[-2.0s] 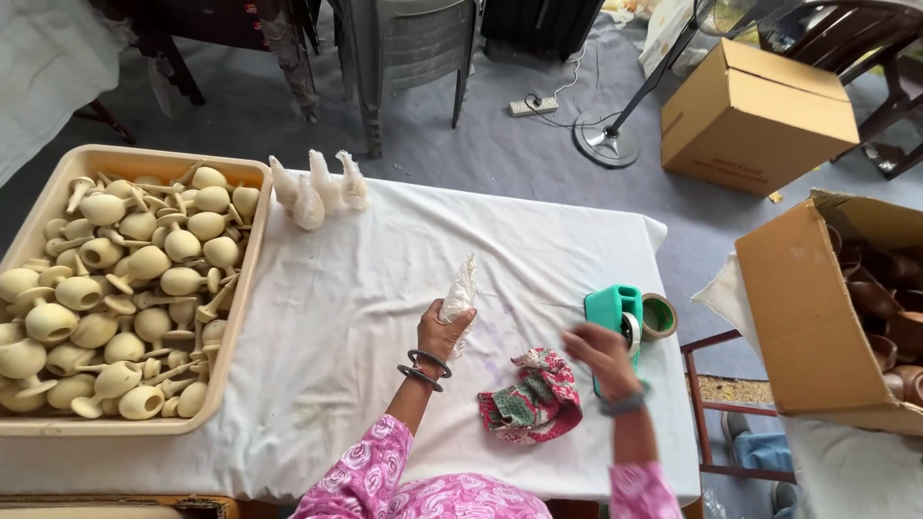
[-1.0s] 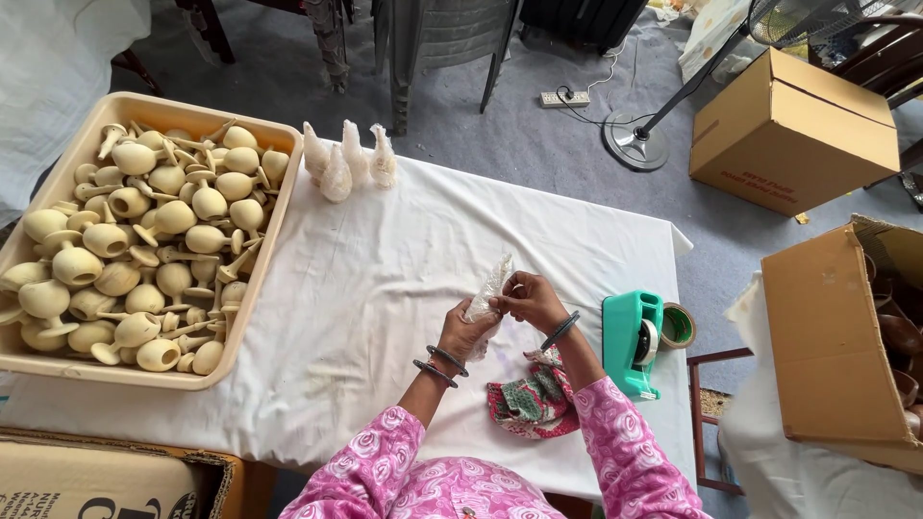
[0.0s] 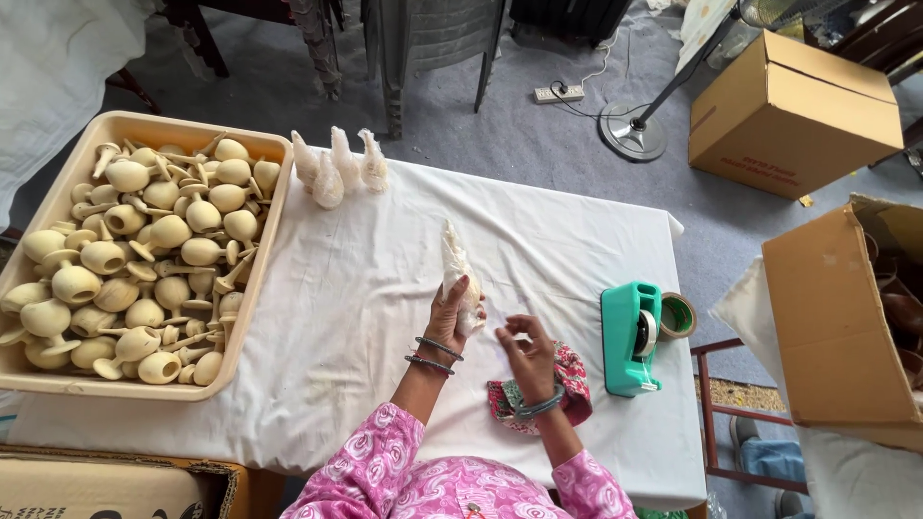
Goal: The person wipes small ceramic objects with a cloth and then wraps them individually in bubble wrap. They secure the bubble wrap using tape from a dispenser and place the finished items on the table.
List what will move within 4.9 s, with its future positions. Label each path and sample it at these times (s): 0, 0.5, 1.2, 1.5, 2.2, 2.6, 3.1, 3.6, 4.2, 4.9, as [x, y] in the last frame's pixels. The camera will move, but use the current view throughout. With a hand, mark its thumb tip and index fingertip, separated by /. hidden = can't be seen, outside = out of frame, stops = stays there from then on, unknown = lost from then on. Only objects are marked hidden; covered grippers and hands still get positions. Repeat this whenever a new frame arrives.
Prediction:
bubble-wrapped cone-shaped ceramic piece: [460, 280] [466, 283] [498, 284] [496, 282] [487, 282] [502, 290] [484, 284] [455, 260] [478, 279] [478, 282]
left hand: [465, 279]/[470, 275] [476, 291]/[471, 281] [487, 315]/[484, 281] [492, 315]/[486, 282] [489, 319]/[482, 295] [488, 321]/[500, 316] [488, 318]/[486, 310] [462, 298]/[460, 285] [475, 316]/[476, 296] [474, 306]/[477, 297]
right hand: [502, 329]/[508, 324] [479, 327]/[486, 319] [507, 318]/[501, 317] [502, 316]/[497, 319] [497, 318]/[494, 322] [496, 322]/[501, 304] [503, 311]/[505, 317] [508, 312]/[506, 323] [488, 305]/[496, 306] [521, 315]/[517, 304]

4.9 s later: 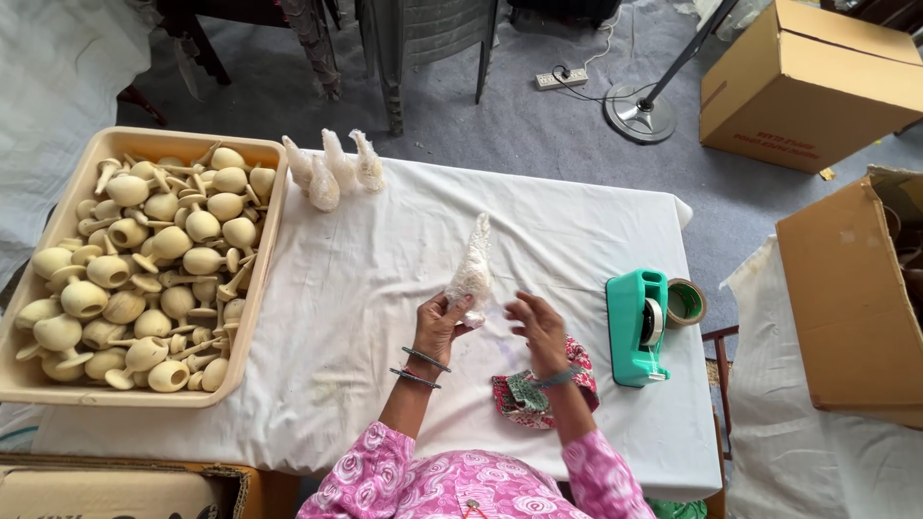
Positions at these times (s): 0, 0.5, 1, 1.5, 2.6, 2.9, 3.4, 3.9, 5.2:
bubble-wrapped cone-shaped ceramic piece: [472, 274] [466, 274] [479, 281] [491, 287] [487, 290] [488, 288] [496, 289] [490, 286] [487, 277]
left hand: [468, 298]/[471, 289] [463, 298]/[466, 293] [473, 304]/[477, 297] [482, 311]/[487, 302] [482, 316]/[485, 304] [484, 316]/[487, 305] [484, 317]/[490, 310] [493, 321]/[491, 308] [485, 309]/[484, 291]
right hand: [516, 304]/[513, 293] [678, 365]/[676, 365] [652, 351]/[651, 353] [515, 332]/[514, 330] [506, 328]/[515, 311] [498, 326]/[501, 317] [498, 320]/[512, 307] [501, 323]/[503, 318] [490, 311]/[503, 308]

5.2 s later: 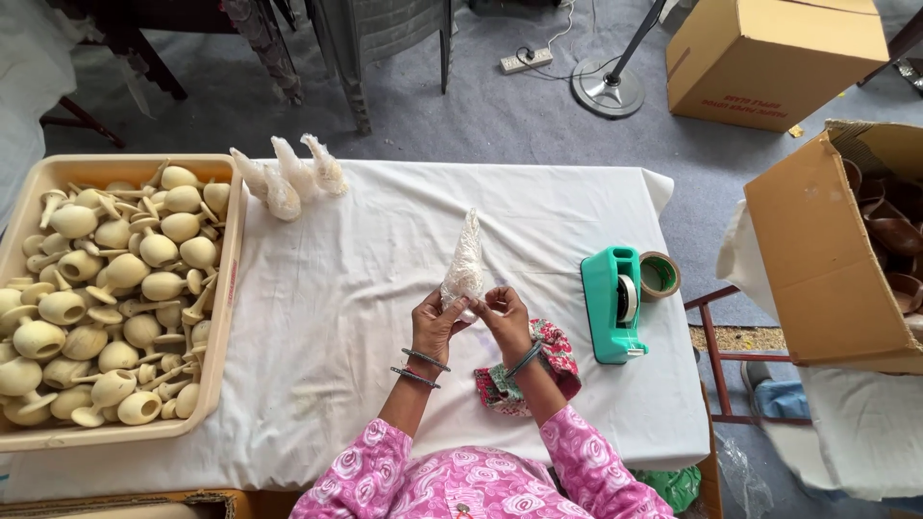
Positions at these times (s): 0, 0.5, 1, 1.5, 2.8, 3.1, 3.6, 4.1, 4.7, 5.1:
bubble-wrapped cone-shaped ceramic piece: [464, 268] [471, 267] [476, 270] [486, 269] [468, 265] [477, 267] [468, 268] [460, 268] [478, 273] [473, 276]
right hand: [471, 302]/[484, 298] [485, 290]/[485, 294] [484, 292]/[484, 268] [499, 295]/[490, 267] [491, 292]/[494, 262] [486, 297]/[487, 266] [482, 302]/[483, 271] [656, 324]/[657, 323] [634, 327]/[632, 330] [644, 352]/[644, 354]

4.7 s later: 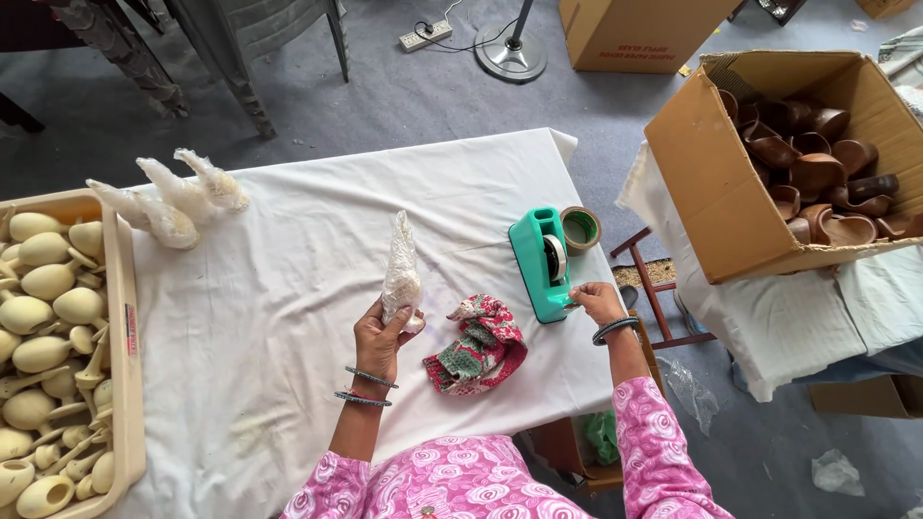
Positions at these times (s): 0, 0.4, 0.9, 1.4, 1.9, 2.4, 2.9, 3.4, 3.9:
bubble-wrapped cone-shaped ceramic piece: [401, 275] [397, 279] [396, 292] [404, 291] [409, 292] [401, 290] [410, 290] [407, 291] [417, 293]
left hand: [408, 310]/[406, 293] [404, 311]/[403, 295] [396, 312]/[400, 302] [413, 320]/[413, 304] [419, 321]/[413, 300] [413, 318]/[406, 298] [417, 321]/[415, 300] [410, 316]/[414, 309] [400, 318]/[417, 317]
right hand: [569, 292]/[568, 295] [580, 315]/[581, 317] [582, 326]/[587, 328] [432, 319]/[435, 319] [419, 316]/[430, 317] [429, 315]/[435, 321] [421, 314]/[428, 317] [419, 317]/[426, 319] [420, 319]/[434, 318]

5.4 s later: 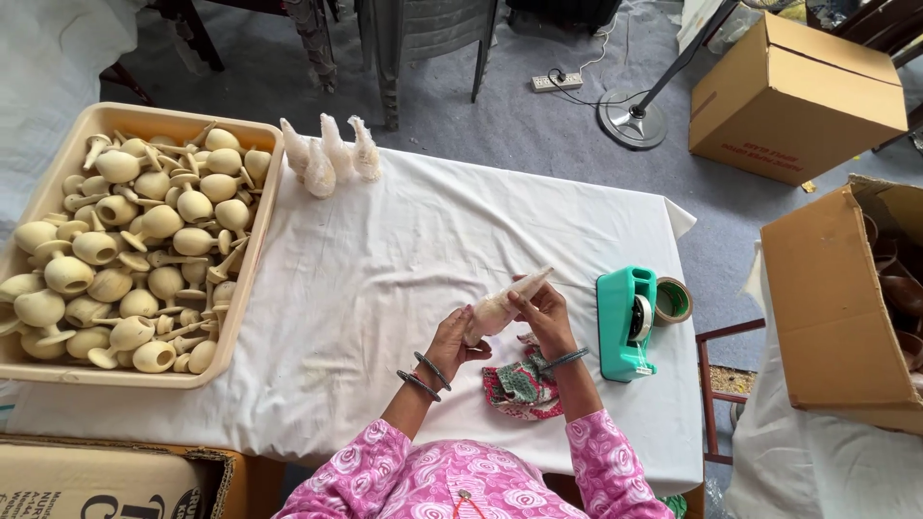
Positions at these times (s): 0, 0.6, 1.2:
bubble-wrapped cone-shaped ceramic piece: [503, 306] [476, 288] [451, 221]
left hand: [466, 307]/[482, 314] [447, 293]/[471, 304] [380, 322]/[360, 310]
right hand: [513, 295]/[514, 277] [495, 278]/[490, 262] [461, 207]/[468, 200]

